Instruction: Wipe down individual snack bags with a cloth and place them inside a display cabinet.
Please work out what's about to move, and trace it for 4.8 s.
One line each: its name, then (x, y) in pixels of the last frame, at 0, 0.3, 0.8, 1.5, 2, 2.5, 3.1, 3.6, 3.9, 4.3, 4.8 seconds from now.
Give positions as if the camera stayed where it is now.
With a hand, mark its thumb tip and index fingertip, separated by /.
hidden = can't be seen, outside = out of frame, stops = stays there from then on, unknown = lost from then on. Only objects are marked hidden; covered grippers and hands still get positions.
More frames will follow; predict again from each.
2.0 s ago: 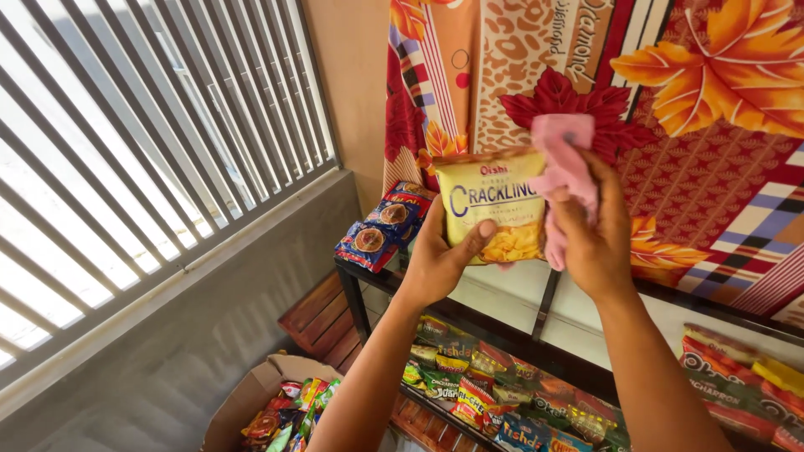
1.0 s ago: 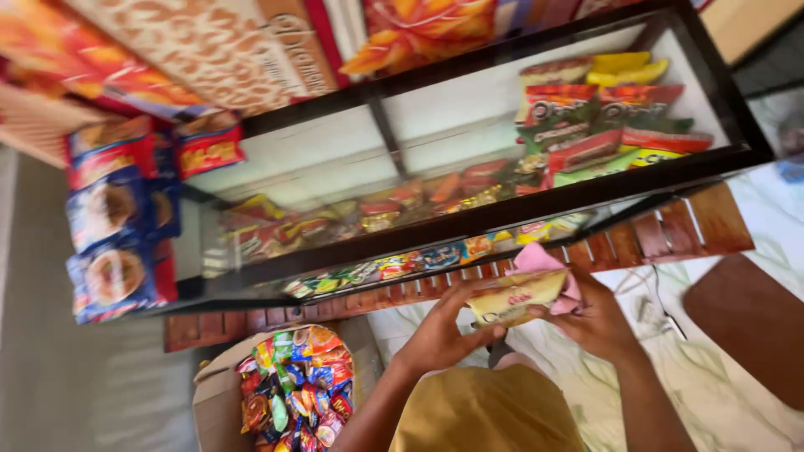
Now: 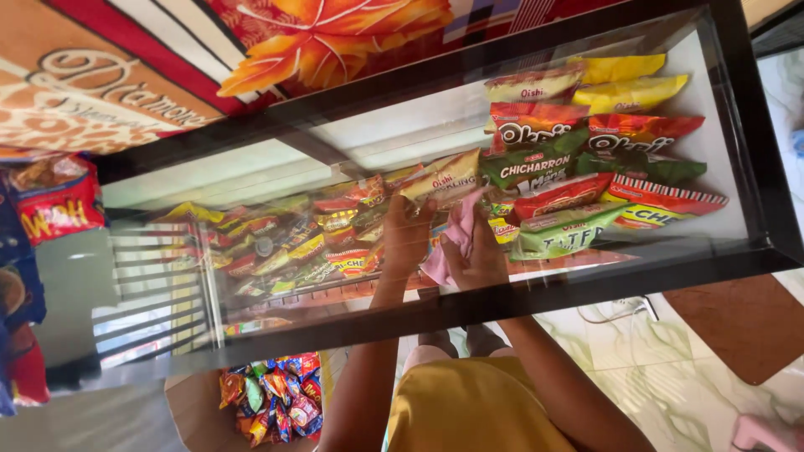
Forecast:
yellow Oishi Crackling snack bag: (442, 183) (436, 143) (451, 126) (450, 122) stops
pink cloth: (455, 239) (445, 213) (448, 192) (450, 192) (457, 192) (451, 201) (341, 297) (244, 443) outside outside (248, 408)
left hand: (434, 201)/(423, 186) (430, 168)/(419, 161) (440, 145)/(431, 135) (433, 160)/(409, 138) (431, 179)/(411, 156) (435, 210)/(436, 197) (340, 312)/(330, 302) (264, 441)/(260, 429) outside/(249, 442) outside/(252, 442) (265, 403)/(272, 393)
right hand: (445, 239)/(466, 206) (439, 203)/(465, 161) (442, 178)/(467, 134) (440, 190)/(466, 151) (445, 200)/(466, 165) (447, 234)/(440, 204) (352, 323)/(346, 310) (244, 451)/(238, 440) outside outside (246, 414)/(244, 402)

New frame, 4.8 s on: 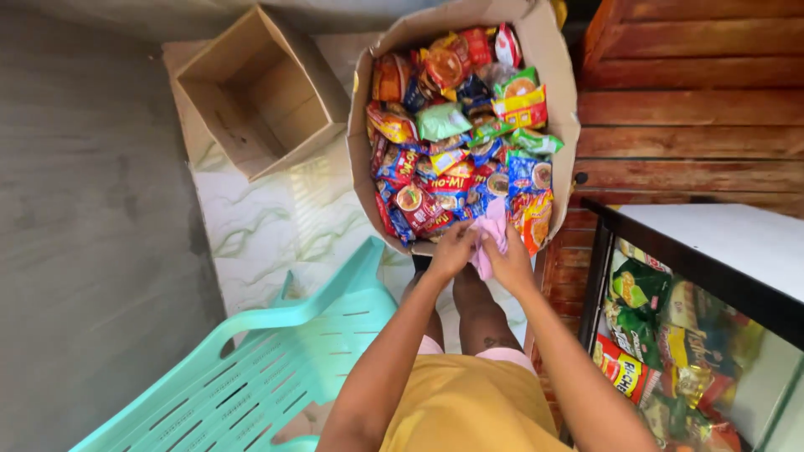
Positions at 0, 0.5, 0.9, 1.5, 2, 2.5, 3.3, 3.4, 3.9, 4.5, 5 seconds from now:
pink cloth: (490, 234) (482, 207) (463, 179) (451, 148) (455, 120) (468, 172) outside hidden hidden hidden hidden
green Tater Thins snack bag: (442, 122) (442, 122) (442, 122) (442, 122) (434, 113) (454, 191) outside outside hidden hidden hidden
left hand: (474, 228)/(476, 221) (457, 207)/(454, 202) (422, 195)/(417, 181) (414, 158)/(412, 144) (422, 137)/(424, 121) (459, 206)/(452, 158) outside unknown
right hand: (484, 236)/(493, 218) (481, 207)/(488, 196) (464, 184)/(464, 173) (450, 148)/(458, 130) (455, 133)/(461, 109) (469, 187)/(478, 158) unknown

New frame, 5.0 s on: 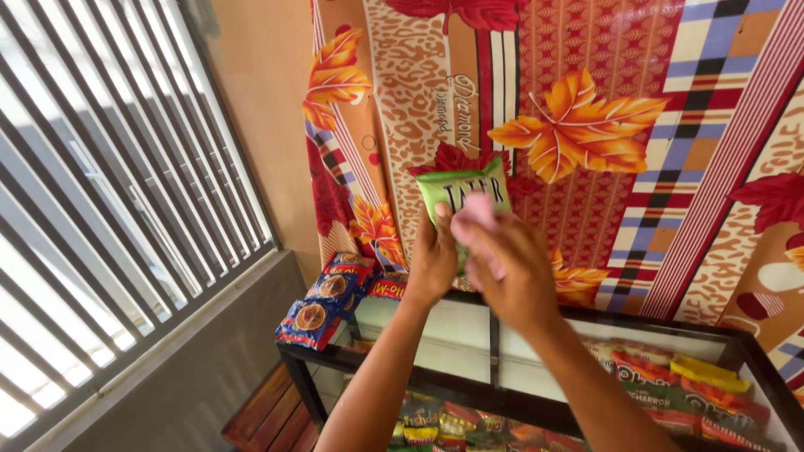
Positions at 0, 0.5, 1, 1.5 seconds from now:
pink cloth: (477, 226) (483, 239) (504, 220) (533, 254)
green Tater Thins snack bag: (465, 207) (482, 213) (479, 225) (486, 233)
left hand: (446, 212)/(455, 197) (455, 219)/(464, 207) (473, 227)/(472, 205) (446, 231)/(427, 211)
right hand: (477, 246)/(469, 218) (489, 254)/(490, 228) (497, 242)/(496, 217) (502, 260)/(520, 234)

